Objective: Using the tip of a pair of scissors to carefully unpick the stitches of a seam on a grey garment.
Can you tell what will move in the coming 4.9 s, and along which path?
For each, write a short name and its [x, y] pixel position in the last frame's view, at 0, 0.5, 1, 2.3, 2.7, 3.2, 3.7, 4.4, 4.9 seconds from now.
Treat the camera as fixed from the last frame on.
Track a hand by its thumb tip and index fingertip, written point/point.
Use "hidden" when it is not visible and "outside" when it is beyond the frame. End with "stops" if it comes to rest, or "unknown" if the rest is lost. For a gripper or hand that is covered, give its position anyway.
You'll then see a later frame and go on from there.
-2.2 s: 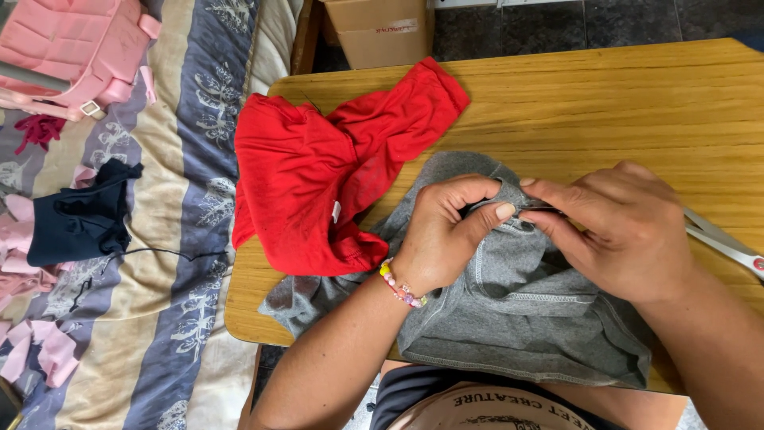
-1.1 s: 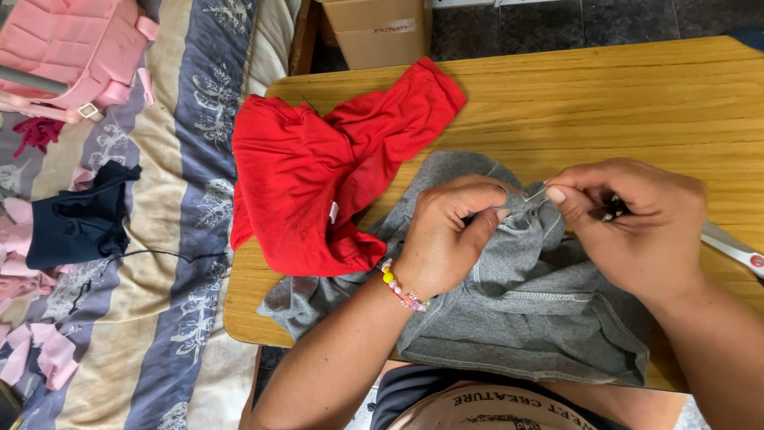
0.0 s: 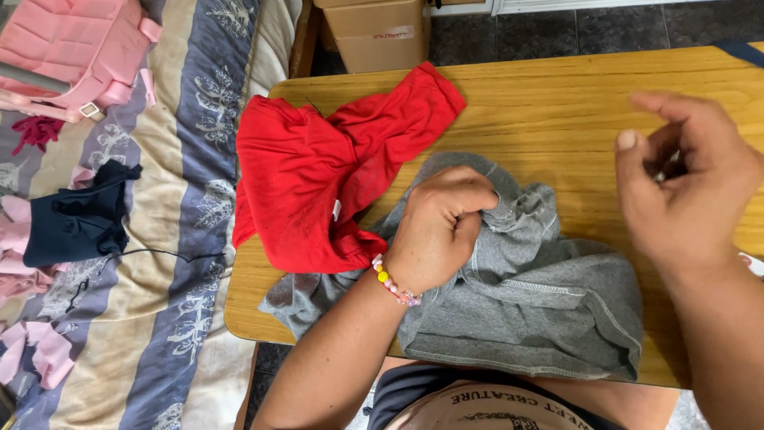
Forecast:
small dark thread snips: [666, 167] [562, 247] [563, 224] [567, 249] [580, 188] [592, 181] [608, 199] [595, 222] [591, 171]
left hand: [461, 215]/[491, 214] [511, 207]/[510, 202] [517, 287]/[539, 188] [485, 212]/[453, 215] [525, 233]/[492, 235] [534, 236]/[513, 238] [519, 220]/[521, 212] [515, 216]/[518, 208] [508, 212]/[514, 203]
right hand: [630, 127]/[639, 102] [500, 233]/[529, 222] [531, 210]/[535, 216] [521, 235]/[522, 237] [526, 188]/[532, 201] [540, 175]/[548, 197] [557, 175]/[547, 174] [547, 187]/[549, 192] [536, 193]/[589, 133]

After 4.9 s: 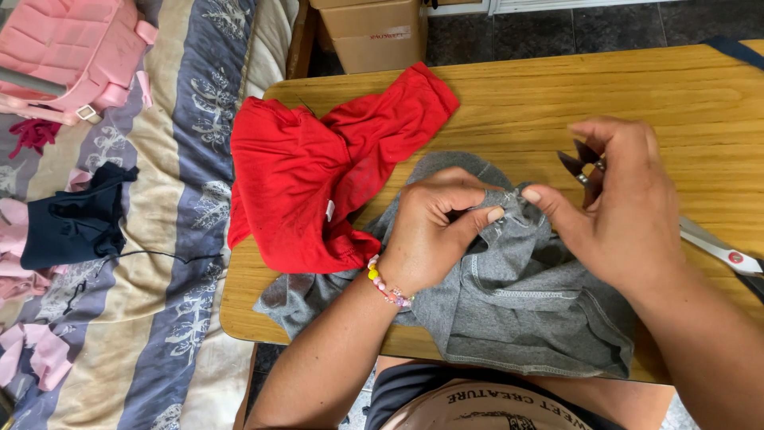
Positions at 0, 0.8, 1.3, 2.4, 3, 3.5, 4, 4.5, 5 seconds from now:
small dark thread snips: [585, 170] [530, 199] [528, 199] [527, 202] [522, 207] [554, 208] [589, 210] [596, 215] [623, 177]
left hand: [502, 211]/[508, 202] [501, 205]/[507, 195] [502, 209]/[509, 197] [506, 217]/[511, 208] [511, 217]/[512, 213] [506, 209]/[513, 202] [495, 203]/[508, 197] [482, 216]/[513, 214] [487, 211]/[515, 201]
right hand: [530, 192]/[582, 132] [516, 204]/[517, 163] [516, 203]/[516, 163] [521, 208]/[523, 171] [528, 210]/[514, 176] [525, 221]/[508, 199] [518, 216]/[535, 160] [581, 174]/[565, 186] [586, 155]/[590, 157]

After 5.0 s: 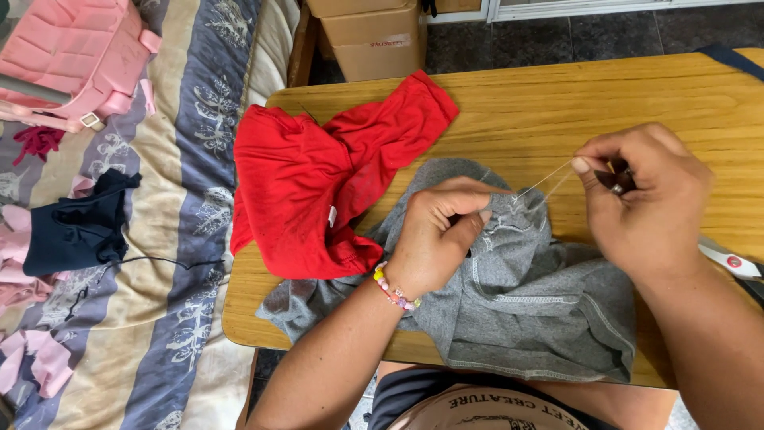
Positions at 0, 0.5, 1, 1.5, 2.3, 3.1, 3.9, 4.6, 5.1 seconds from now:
small dark thread snips: [616, 180] [538, 205] [534, 203] [531, 204] [545, 215] [537, 202] [551, 213] [564, 224] [559, 235]
left hand: [484, 215]/[511, 204] [474, 209]/[502, 198] [475, 211]/[506, 201] [477, 212]/[506, 202] [489, 212]/[508, 198] [477, 215]/[506, 210] [503, 228]/[511, 214] [499, 218]/[490, 227] [502, 215]/[486, 233]
right hand: [580, 160]/[584, 161] [518, 207]/[523, 163] [515, 208]/[522, 165] [514, 209]/[520, 166] [515, 220]/[529, 172] [515, 206]/[530, 161] [520, 214]/[505, 203] [517, 202]/[518, 184] [514, 207]/[513, 197]

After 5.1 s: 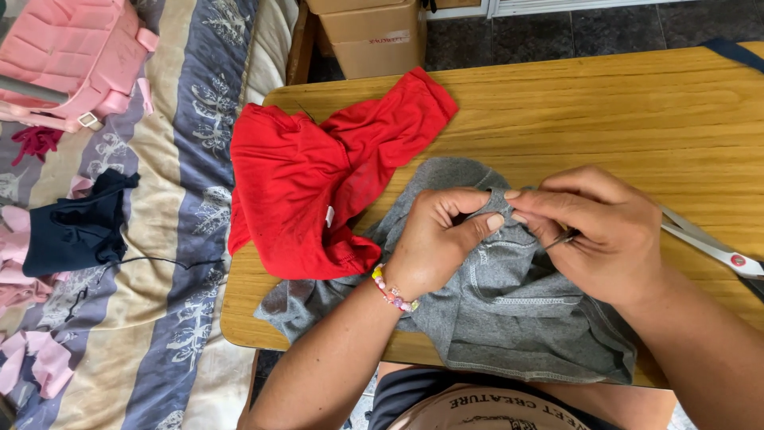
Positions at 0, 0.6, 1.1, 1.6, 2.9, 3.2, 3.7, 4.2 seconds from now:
small dark thread snips: [563, 238] [606, 210] [557, 243] [560, 246] [558, 248] [578, 229] [566, 248] [596, 224]
left hand: [505, 217]/[488, 236] [507, 222]/[459, 231] [510, 223]/[476, 239] [510, 225]/[504, 236] [513, 223]/[462, 238] stops
right hand: [517, 208]/[516, 198] [561, 176]/[563, 183] [529, 202]/[514, 210] [520, 213]/[514, 207] [520, 205]/[522, 209] [545, 190]/[548, 195] [524, 206]/[525, 209] [561, 187]/[556, 190]

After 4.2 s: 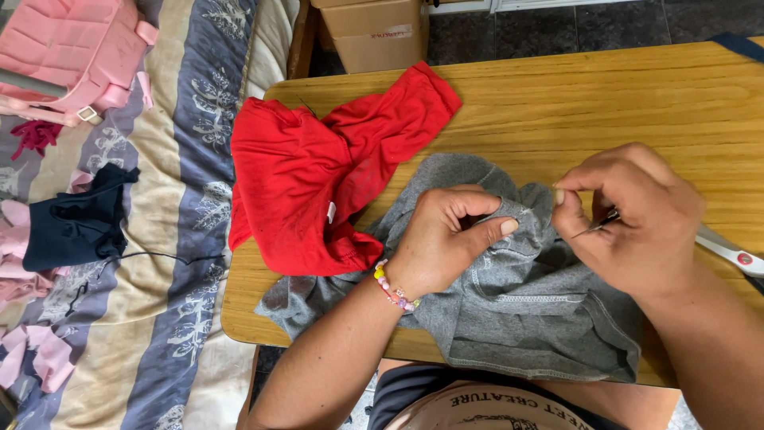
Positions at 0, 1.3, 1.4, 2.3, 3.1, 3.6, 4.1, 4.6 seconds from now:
small dark thread snips: [602, 221] [578, 234] [585, 231] [592, 223] [589, 203] [609, 210] [602, 199] [619, 207]
left hand: [518, 220]/[466, 236] [518, 219]/[474, 238] [518, 219]/[472, 237] [514, 215]/[467, 233] [511, 216]/[480, 230] [510, 210]/[480, 228] [512, 212]/[485, 230] [511, 209]/[488, 228]
right hand: [566, 183]/[561, 186] [556, 195]/[550, 194] [560, 189]/[558, 191] [556, 176]/[552, 182] [558, 183]/[550, 178] [561, 169]/[564, 175] stops

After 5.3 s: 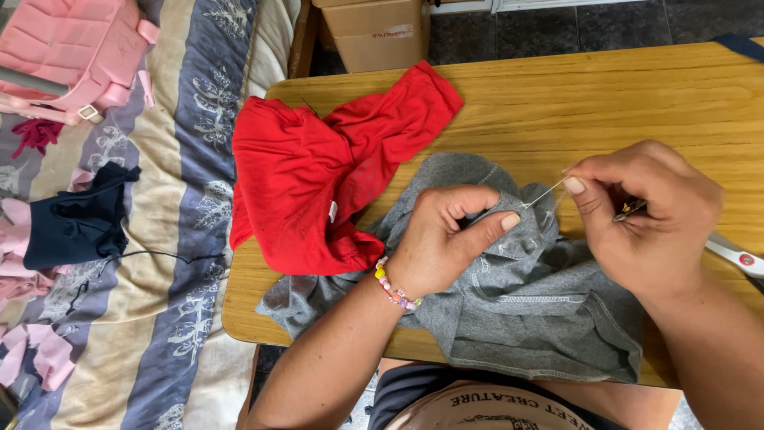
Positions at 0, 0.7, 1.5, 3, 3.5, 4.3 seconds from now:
small dark thread snips: [629, 209] [602, 200] [595, 199] [533, 208] stops
left hand: [517, 216]/[477, 235] [525, 234]/[511, 249] [523, 232]/[503, 247] [507, 208]/[481, 228] [508, 208]/[481, 227] [509, 210]/[496, 223]
right hand: [569, 172]/[573, 176] [542, 184]/[545, 187] [551, 183]/[548, 176] [521, 213]/[524, 188] [524, 213]/[524, 187] [519, 219]/[533, 202]

